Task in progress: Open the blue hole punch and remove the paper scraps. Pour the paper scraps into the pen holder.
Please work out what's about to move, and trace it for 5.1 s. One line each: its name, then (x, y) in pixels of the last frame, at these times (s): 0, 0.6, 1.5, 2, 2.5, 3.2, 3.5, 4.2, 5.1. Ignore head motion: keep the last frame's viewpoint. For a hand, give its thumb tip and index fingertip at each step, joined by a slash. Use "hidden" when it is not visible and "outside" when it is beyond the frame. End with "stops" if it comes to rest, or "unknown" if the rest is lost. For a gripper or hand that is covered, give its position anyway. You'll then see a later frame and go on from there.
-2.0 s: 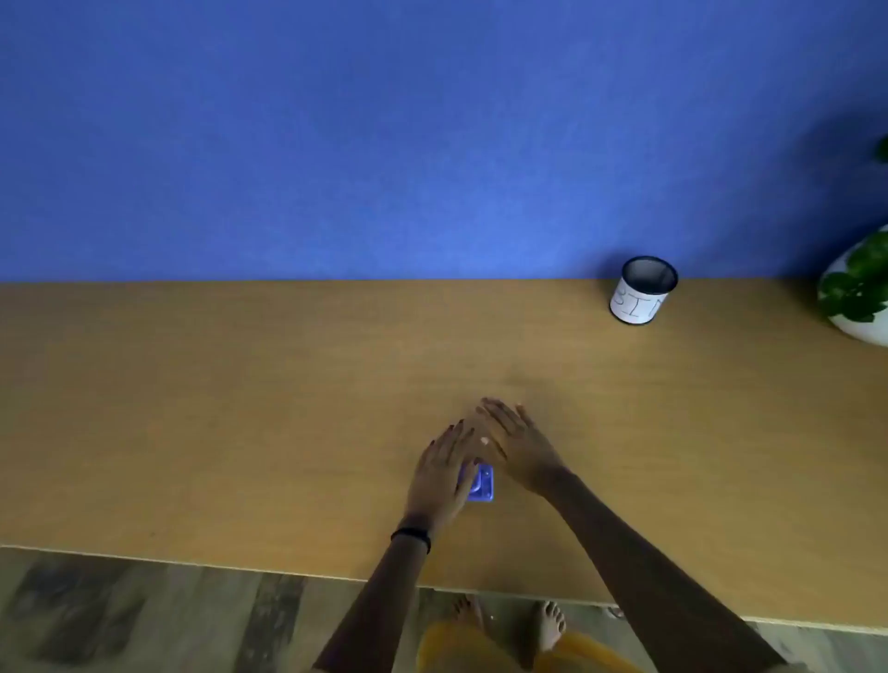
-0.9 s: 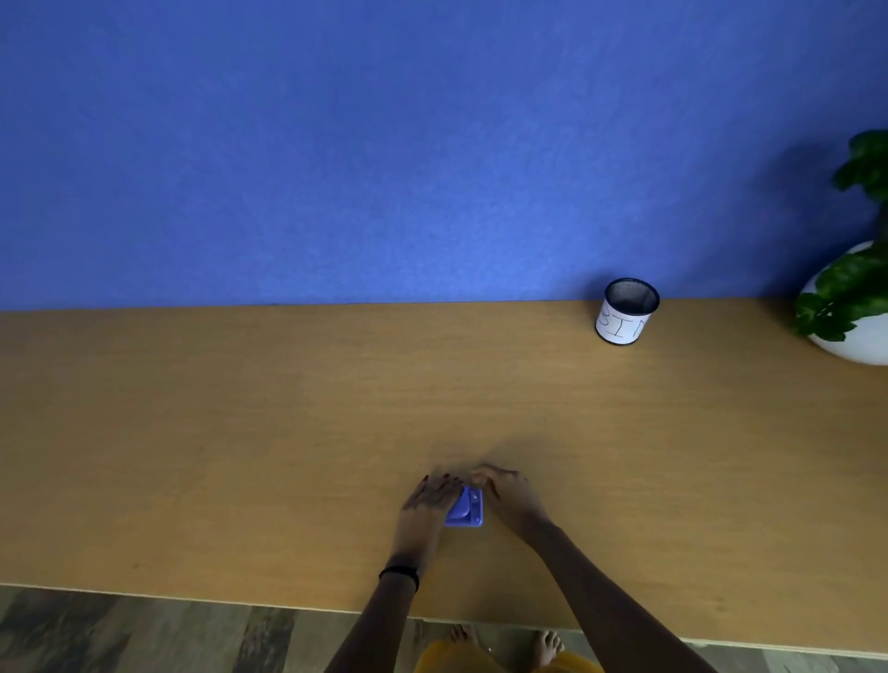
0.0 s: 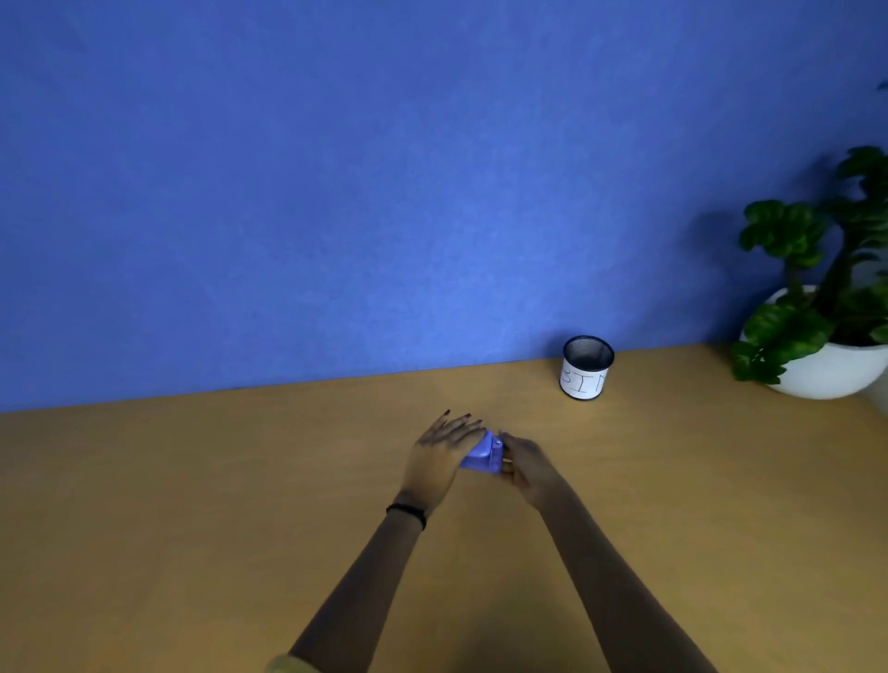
blue hole punch: (480, 452) (489, 413) (488, 396) (490, 400) (493, 398) (495, 401) (494, 402) (499, 395) (489, 392)
clear plastic hole punch tray: hidden hidden hidden hidden hidden (498, 420) (500, 421) (526, 404) (596, 341)
left hand: (460, 459)/(478, 436) (469, 418)/(487, 399) (465, 402)/(478, 388) (470, 414)/(483, 393) (472, 417)/(483, 399) (472, 420)/(487, 392) (472, 422)/(488, 393) (478, 420)/(493, 391) (465, 421)/(481, 392)
right hand: (498, 433)/(482, 443) (510, 397)/(490, 404) (509, 398)/(490, 402) (507, 399)/(493, 399) (512, 397)/(496, 400) (514, 401)/(498, 402) (515, 401)/(499, 404) (534, 397)/(526, 402) (617, 355)/(613, 349)

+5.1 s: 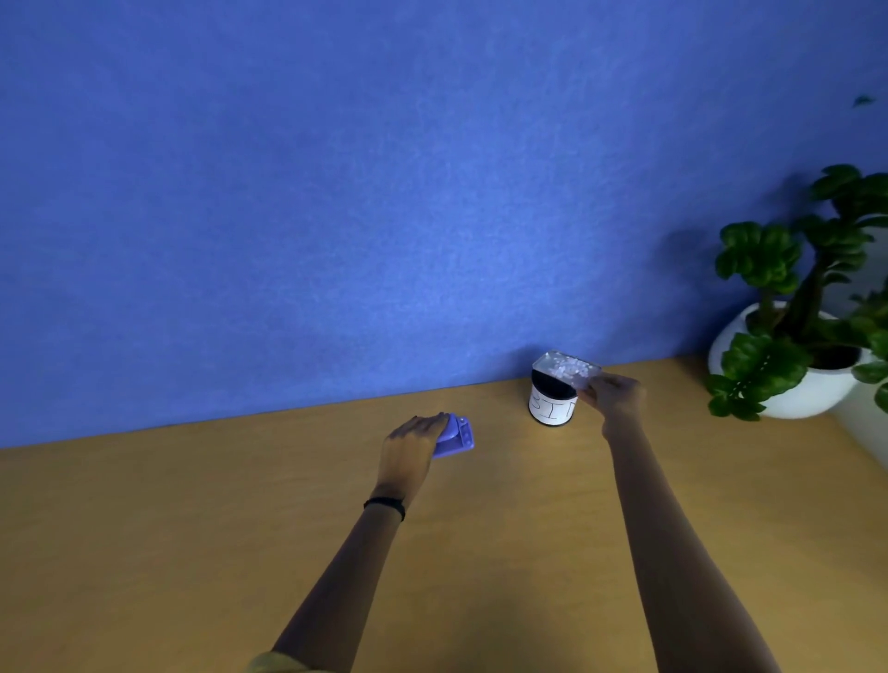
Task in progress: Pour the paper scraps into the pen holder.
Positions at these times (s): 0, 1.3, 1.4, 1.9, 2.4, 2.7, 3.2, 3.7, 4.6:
blue hole punch: (451, 437) (443, 442) (442, 443) (443, 444) (443, 446) (444, 446) (443, 446) (442, 448) (463, 462)
clear plastic hole punch tray: (566, 369) (558, 373) (558, 374) (557, 376) (555, 377) (553, 379) (555, 377) (556, 377) (522, 428)
left hand: (425, 468)/(443, 434) (418, 462)/(433, 438) (417, 463)/(433, 441) (417, 465)/(432, 441) (420, 466)/(433, 441) (419, 469)/(435, 444) (417, 471)/(433, 445) (417, 475)/(432, 447) (440, 498)/(457, 461)
right hand: (589, 385)/(584, 378) (575, 357)/(577, 377) (576, 360)/(576, 376) (586, 374)/(574, 380) (582, 369)/(565, 367) (582, 371)/(566, 372) (583, 372)/(569, 374) (585, 372)/(571, 375) (543, 440)/(546, 435)

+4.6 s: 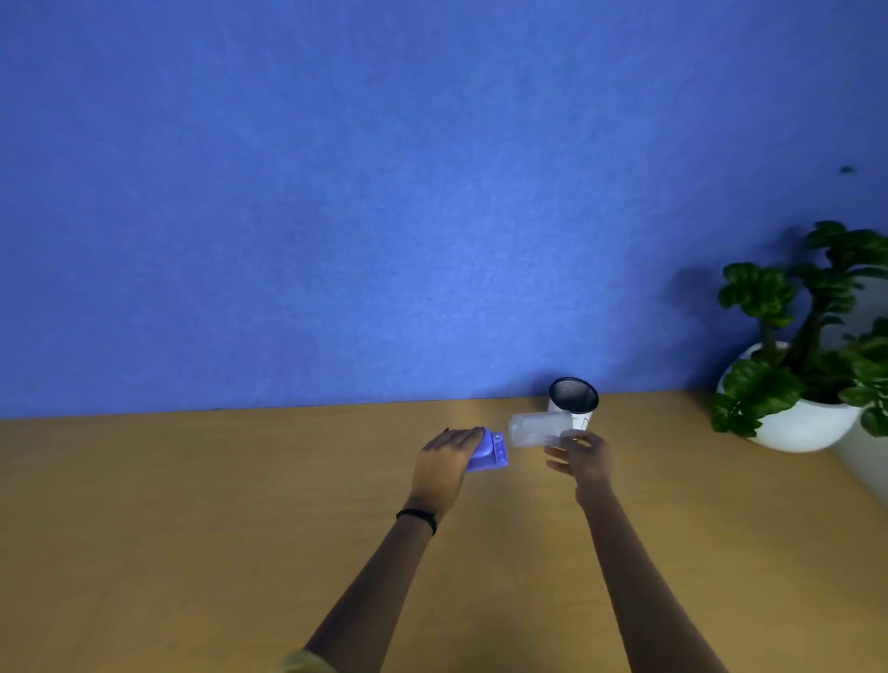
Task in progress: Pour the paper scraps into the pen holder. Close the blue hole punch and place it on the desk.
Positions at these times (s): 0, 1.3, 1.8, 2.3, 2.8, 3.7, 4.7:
blue hole punch: (486, 451) (494, 465) (495, 464) (491, 465) (501, 454) (509, 427) (499, 423)
clear plastic hole punch tray: (540, 429) (508, 482) hidden hidden hidden hidden hidden
left hand: (463, 481)/(480, 449) (470, 498)/(484, 464) (473, 489)/(486, 458) (472, 495)/(485, 461) (468, 459)/(450, 430) (475, 438)/(492, 422) (464, 422)/(471, 422)
right hand: (558, 441)/(561, 436) (519, 467)/(495, 471) (522, 470)/(497, 477) (510, 468)/(490, 475) (526, 463)/(513, 471) (535, 430)/(524, 414) (531, 434)/(522, 424)

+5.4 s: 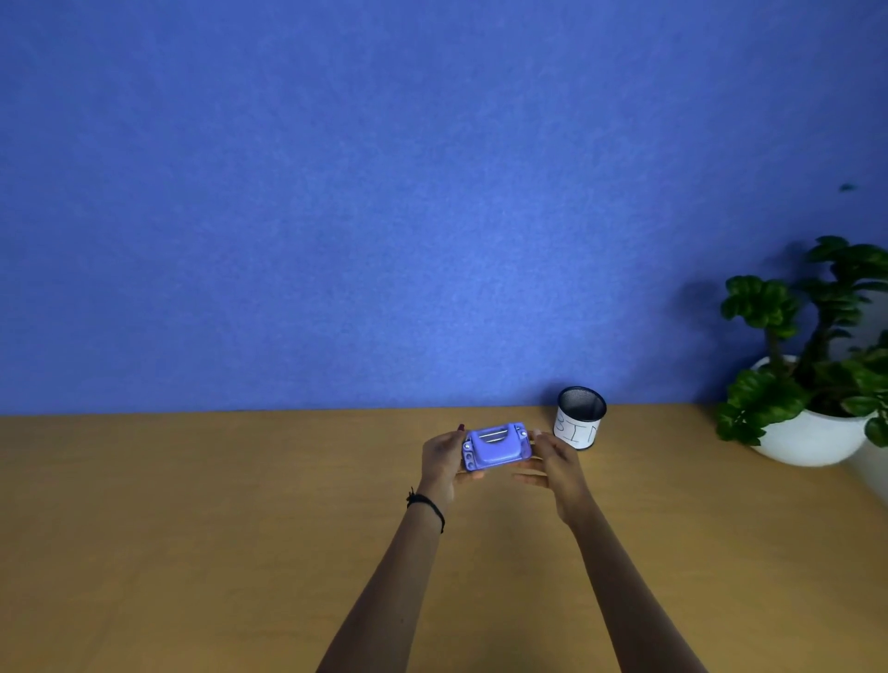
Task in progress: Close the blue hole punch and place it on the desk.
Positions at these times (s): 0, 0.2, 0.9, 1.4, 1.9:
blue hole punch: (497, 445) (500, 458) (481, 481) (397, 593) (364, 639)
left hand: (468, 426)/(477, 439) (474, 432)/(481, 443) (474, 456)/(471, 464) (393, 578)/(386, 578) (351, 617)/(342, 624)
right hand: (533, 434)/(519, 435) (530, 435)/(514, 448) (515, 455)/(497, 469) (403, 603)/(407, 575) (384, 638)/(376, 614)

